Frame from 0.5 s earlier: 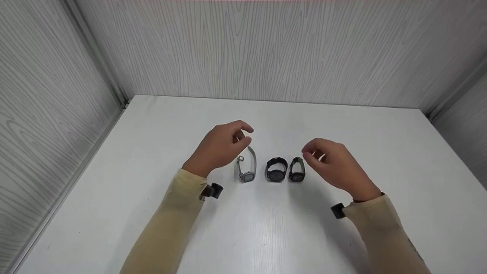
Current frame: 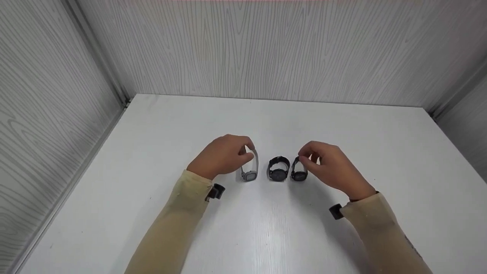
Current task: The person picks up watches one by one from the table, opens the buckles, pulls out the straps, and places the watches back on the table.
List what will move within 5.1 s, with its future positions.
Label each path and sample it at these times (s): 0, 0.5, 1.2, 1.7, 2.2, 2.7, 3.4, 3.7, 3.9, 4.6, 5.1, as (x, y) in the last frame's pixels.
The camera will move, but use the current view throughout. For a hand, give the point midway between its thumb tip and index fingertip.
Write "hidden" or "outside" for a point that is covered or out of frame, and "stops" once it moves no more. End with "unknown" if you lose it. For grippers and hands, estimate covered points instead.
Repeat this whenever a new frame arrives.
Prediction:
large round black watch: (279, 169) (279, 169) (278, 172) (283, 157) (283, 149) (280, 151) (281, 153) (284, 163) (286, 167) stops
left hand: (248, 151) (248, 151) (250, 153) (254, 147) (259, 141) (268, 146) (270, 149) (273, 152) (275, 155) (278, 157) (278, 161)
right hand: (297, 156) (286, 164) (285, 172) (289, 162) (290, 154) (287, 157) (288, 158) (295, 148) (291, 146) (287, 156) (288, 157)

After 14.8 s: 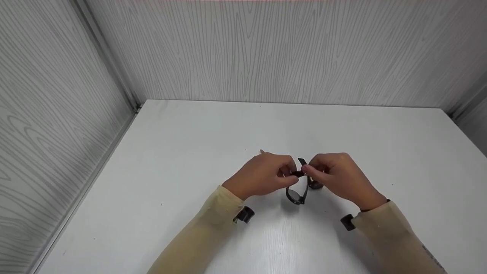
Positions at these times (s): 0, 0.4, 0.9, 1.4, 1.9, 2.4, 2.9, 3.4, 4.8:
left hand: (291, 175) (293, 176) (296, 171) (297, 174) (297, 172) (297, 172) (300, 173) (301, 170) (299, 169)

